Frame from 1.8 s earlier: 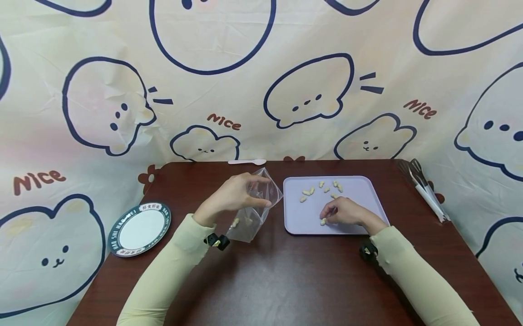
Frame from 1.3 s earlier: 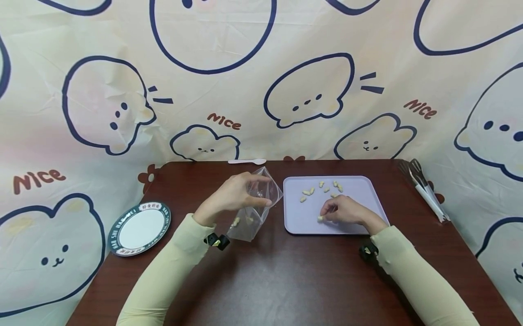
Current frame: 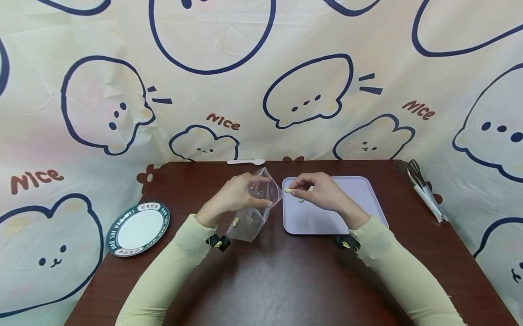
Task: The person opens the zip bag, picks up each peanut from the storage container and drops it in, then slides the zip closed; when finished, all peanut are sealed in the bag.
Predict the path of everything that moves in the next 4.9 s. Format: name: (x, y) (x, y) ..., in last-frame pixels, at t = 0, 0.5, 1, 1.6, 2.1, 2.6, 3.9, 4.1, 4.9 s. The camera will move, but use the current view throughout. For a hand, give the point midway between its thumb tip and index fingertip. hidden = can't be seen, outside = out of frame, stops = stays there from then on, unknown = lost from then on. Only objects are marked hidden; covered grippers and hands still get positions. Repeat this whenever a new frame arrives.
peanut in shell: (288, 190) (275, 192) hidden hidden hidden hidden hidden hidden hidden
peanut in shell: (302, 200) (302, 200) (302, 200) (302, 200) (302, 200) (301, 199) (296, 195) (291, 192) (278, 187)
right hand: (285, 192) (272, 193) (271, 192) (285, 188) (293, 192) (298, 197) (291, 195) (288, 193) (275, 189)

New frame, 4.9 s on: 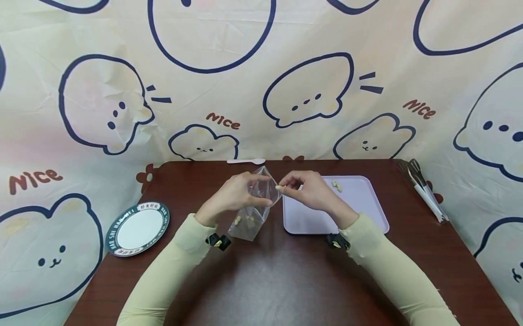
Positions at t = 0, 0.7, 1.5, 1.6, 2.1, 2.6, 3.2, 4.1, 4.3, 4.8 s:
peanut in shell: hidden hidden (304, 193) (304, 193) (304, 193) (302, 192) (303, 193) (293, 187) (289, 183) (279, 178)
right hand: (275, 189) (271, 190) (295, 184) (297, 186) (300, 189) (300, 193) (301, 195) (291, 189) (286, 186) (278, 182)

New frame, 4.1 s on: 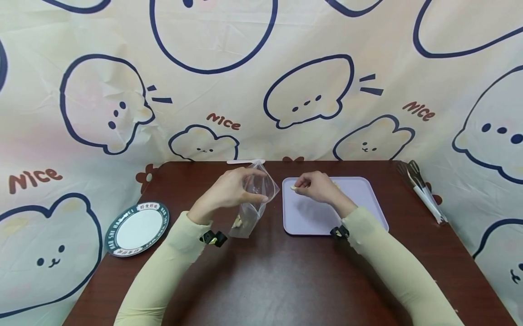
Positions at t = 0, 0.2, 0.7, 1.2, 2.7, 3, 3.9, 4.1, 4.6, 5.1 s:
peanut in shell: (293, 187) (290, 184) (280, 178) (270, 186) hidden hidden hidden hidden hidden hidden
peanut in shell: hidden hidden hidden hidden (333, 197) (333, 197) (334, 196) (334, 197) (331, 197) (322, 185)
right hand: (291, 189) (286, 186) (278, 182) (268, 188) (317, 183) (323, 188) (329, 196) (331, 196) (329, 198) (318, 190)

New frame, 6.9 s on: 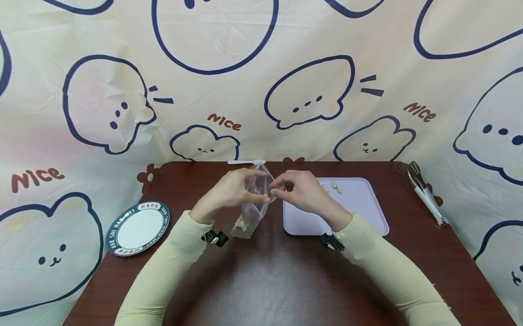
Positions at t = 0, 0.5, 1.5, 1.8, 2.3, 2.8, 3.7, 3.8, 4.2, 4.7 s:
peanut in shell: (339, 190) (339, 190) (339, 190) (339, 190) (338, 189) (338, 189) (327, 182) (322, 180) (307, 176) (287, 180)
right hand: (267, 190) (280, 180) (325, 180) (330, 183) (337, 189) (336, 192) (324, 184) (321, 183) (305, 181) (285, 184)

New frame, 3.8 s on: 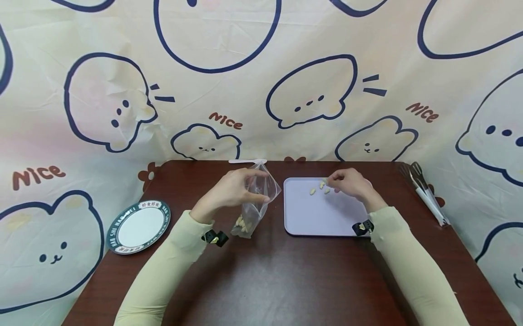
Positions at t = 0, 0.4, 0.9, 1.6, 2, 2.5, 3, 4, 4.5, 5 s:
peanut in shell: (324, 180) (310, 177) (289, 180) (271, 185) hidden hidden hidden hidden hidden hidden
right hand: (322, 183) (306, 181) (287, 184) (268, 190) (268, 191) (283, 180) (306, 175) (324, 186) (322, 191) (323, 192)

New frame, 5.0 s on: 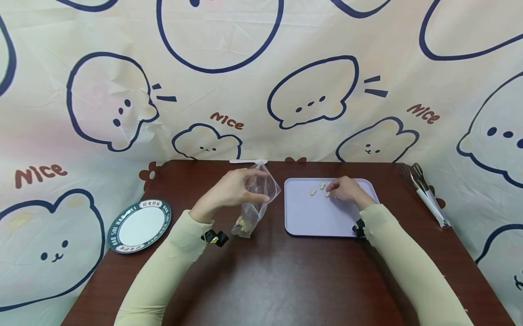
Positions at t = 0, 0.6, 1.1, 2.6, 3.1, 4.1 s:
peanut in shell: (328, 194) (323, 192) (311, 182) (272, 194) hidden hidden
right hand: (324, 193) (321, 192) (308, 184) (269, 191) (272, 187) (315, 176)

